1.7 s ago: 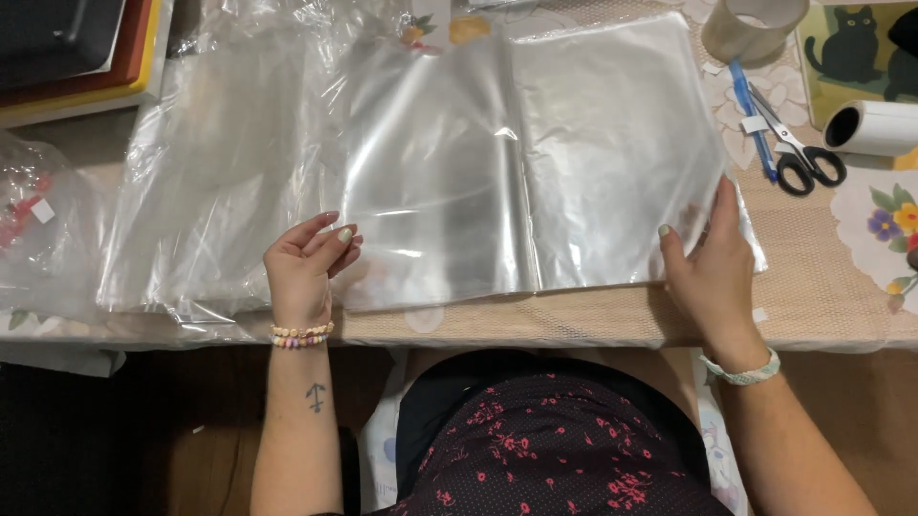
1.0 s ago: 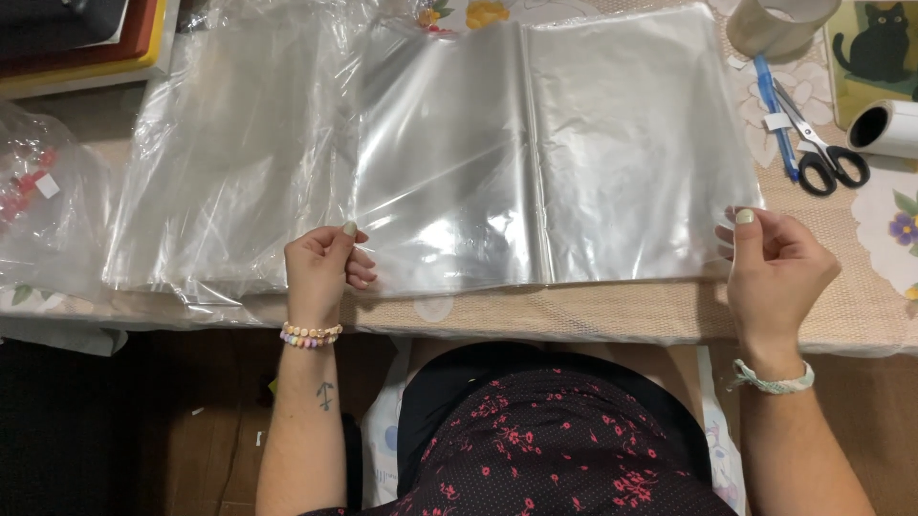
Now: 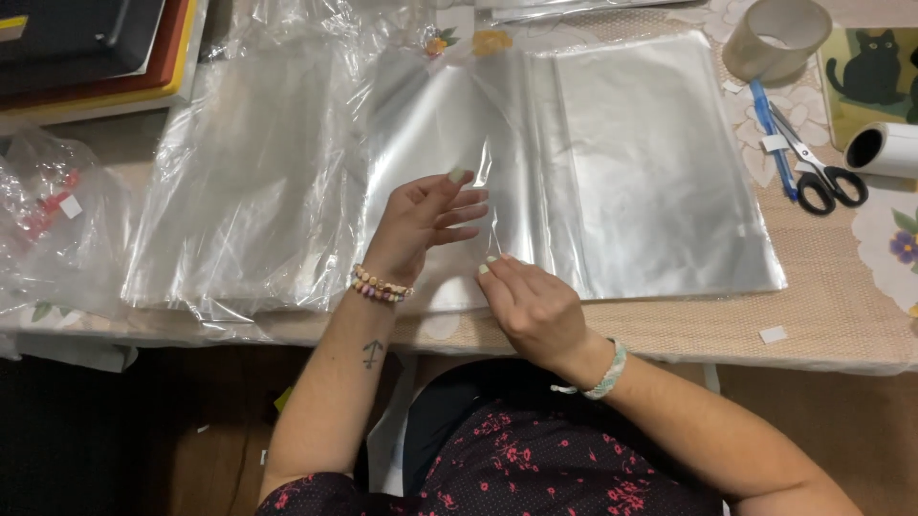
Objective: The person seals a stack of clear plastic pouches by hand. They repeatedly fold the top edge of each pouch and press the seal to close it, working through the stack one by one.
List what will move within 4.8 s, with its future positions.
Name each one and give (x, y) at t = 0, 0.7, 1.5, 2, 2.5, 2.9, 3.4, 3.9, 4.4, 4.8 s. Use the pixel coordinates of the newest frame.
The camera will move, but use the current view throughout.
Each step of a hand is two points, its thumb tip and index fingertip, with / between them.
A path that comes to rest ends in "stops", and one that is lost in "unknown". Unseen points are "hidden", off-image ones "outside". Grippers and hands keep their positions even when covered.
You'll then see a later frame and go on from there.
left hand: (463, 172)/(476, 179) (366, 212)/(357, 196) (669, 244)/(668, 253) (433, 240)/(433, 245) (422, 291)/(419, 311) (696, 267)/(683, 247) (669, 242)/(672, 229) (554, 183)/(539, 160) (373, 249)/(377, 239) (350, 267)/(361, 265)
right hand: (480, 279)/(483, 275) (693, 308)/(691, 249) (713, 233)/(718, 234) (716, 300)/(699, 251) (747, 277)/(746, 282) (715, 248)/(735, 251) (758, 232)/(749, 235) (755, 249)/(760, 249) (756, 258)/(739, 246) (752, 256)/(773, 264)

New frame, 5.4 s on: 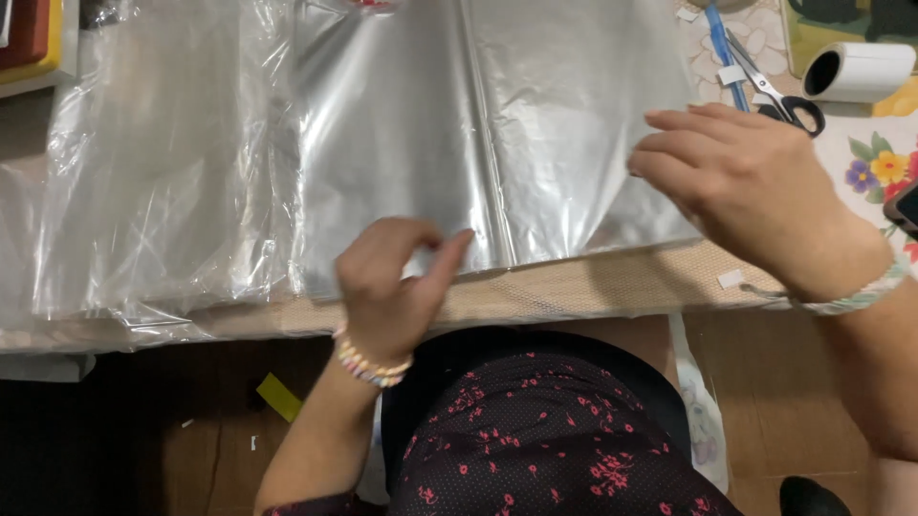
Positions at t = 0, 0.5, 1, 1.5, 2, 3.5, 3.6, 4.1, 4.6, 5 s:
stack of clear plastic pouches: (488, 132) (497, 133) (487, 132) (488, 137) (508, 129) (503, 129) (499, 128) (488, 134) (502, 132) (497, 130)
left hand: (466, 233)/(443, 246) (380, 186)/(364, 154) (348, 265)/(332, 263) (540, 223)/(528, 189) (540, 157)/(540, 151) (424, 196)/(421, 181) (376, 235)/(374, 231) (378, 251)/(387, 284) (633, 163)/(628, 178) (411, 203)/(410, 212)
right hand: (662, 159)/(638, 159) (636, 194)/(632, 151) (734, 257)/(675, 216) (687, 209)/(690, 206) (705, 144)/(742, 75) (692, 235)/(676, 177) (690, 251)/(672, 196) (724, 221)/(695, 216) (641, 156)/(650, 155) (680, 238)/(661, 171)

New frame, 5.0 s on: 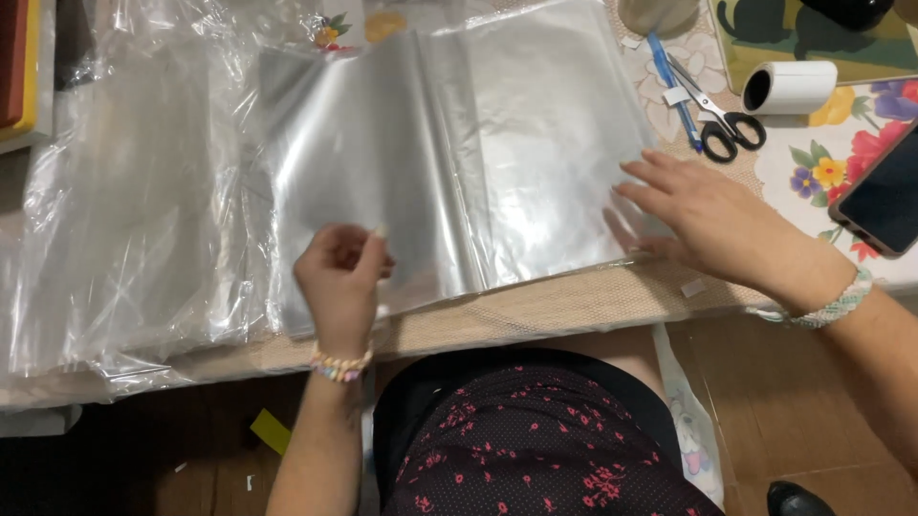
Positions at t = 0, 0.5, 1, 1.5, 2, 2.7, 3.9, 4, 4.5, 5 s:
left hand: (379, 235)/(379, 243) (341, 324)/(340, 322) (477, 248)/(465, 233) (495, 238)/(482, 207) (614, 252)/(592, 243) (581, 260)/(582, 274) (332, 311)/(353, 316) (324, 309)/(348, 312) (294, 308)/(313, 304) (460, 209)/(448, 191)
right hand: (640, 251)/(615, 189) (661, 260)/(624, 233) (625, 260)/(620, 212) (619, 268)/(612, 219) (630, 235)/(649, 242) (656, 231)/(676, 244) (487, 313)/(488, 241) (497, 304)/(495, 243) (575, 278)/(592, 208) (610, 181)/(635, 143)

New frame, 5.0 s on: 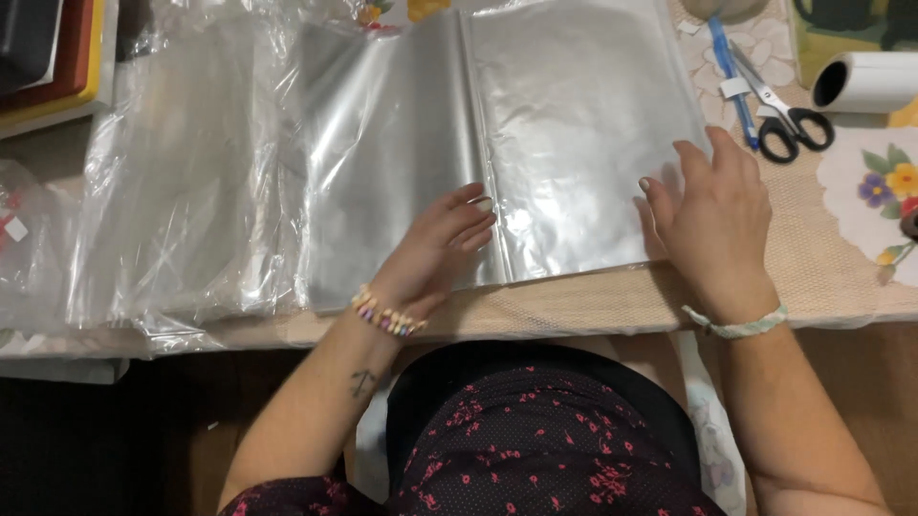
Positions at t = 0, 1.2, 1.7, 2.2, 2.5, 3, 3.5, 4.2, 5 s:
thin bundle of loose clear plastic sleeves: hidden (596, 123) (341, 136) (177, 200) (186, 195) stops
left hand: (487, 206)/(478, 186) (523, 106)/(519, 104) (183, 102)/(191, 92) (101, 211)/(79, 211) (105, 211)/(38, 182) (368, 327)/(381, 306) (372, 316)/(375, 304) (364, 262)/(368, 262) (345, 217)/(339, 229)
right hand: (649, 185)/(680, 146) (718, 149)/(743, 122) (409, 146)/(409, 161) (214, 188)/(225, 194) (381, 187)/(384, 143) (468, 296)/(455, 224) (442, 277)/(419, 244) (458, 248)/(444, 227) (425, 285)/(437, 233)

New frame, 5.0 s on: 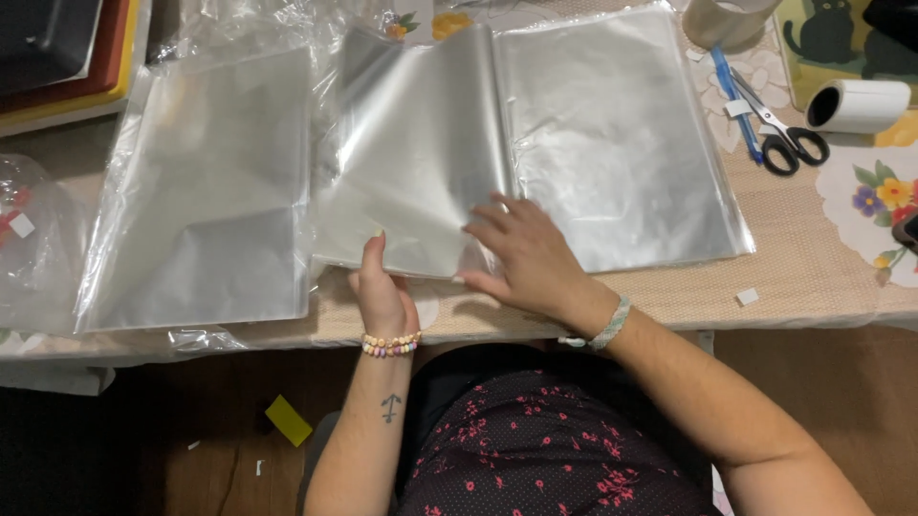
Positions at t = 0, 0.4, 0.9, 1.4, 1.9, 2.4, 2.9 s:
stack of clear plastic pouches: (509, 151) (513, 145) (652, 129) (612, 147) (612, 144) (618, 134) (625, 135)
left hand: (381, 212)/(367, 227) (369, 207)/(343, 216) (698, 179)/(688, 169) (669, 254)/(670, 217) (639, 248)/(652, 245) (406, 177)/(384, 164) (637, 166)/(628, 128)
right hand: (455, 280)/(465, 231) (527, 217)/(522, 201) (672, 123)/(659, 119) (702, 130)/(696, 124) (683, 135)/(687, 114) (671, 149)/(692, 118) (681, 132)/(689, 113)

